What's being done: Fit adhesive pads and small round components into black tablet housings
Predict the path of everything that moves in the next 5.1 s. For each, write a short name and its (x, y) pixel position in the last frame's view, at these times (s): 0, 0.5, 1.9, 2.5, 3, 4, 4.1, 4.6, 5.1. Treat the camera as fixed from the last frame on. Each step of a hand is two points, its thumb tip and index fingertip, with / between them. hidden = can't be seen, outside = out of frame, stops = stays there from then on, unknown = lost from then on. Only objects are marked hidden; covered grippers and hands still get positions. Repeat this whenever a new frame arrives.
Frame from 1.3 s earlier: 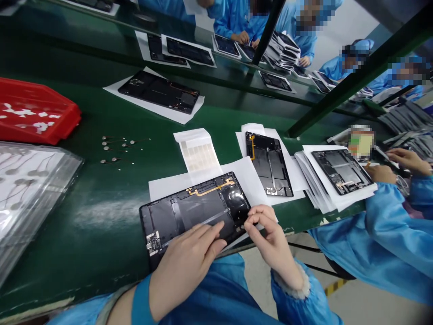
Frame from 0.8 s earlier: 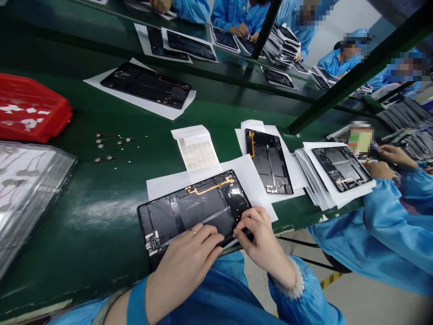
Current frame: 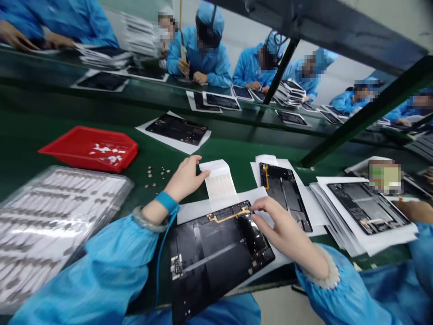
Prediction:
left hand: (208, 170)/(200, 158) (205, 179)/(208, 175) (174, 295)/(176, 293) (172, 297)/(176, 290) (171, 298)/(177, 291) (181, 290)/(179, 284) (180, 293)/(177, 283) (181, 293)/(179, 282) (174, 286)/(177, 281)
right hand: (256, 213)/(252, 211) (209, 174)/(207, 172) (188, 256)/(189, 266) (187, 258)/(189, 270) (187, 259)/(189, 270) (205, 239)/(204, 238) (204, 240)/(203, 240) stops

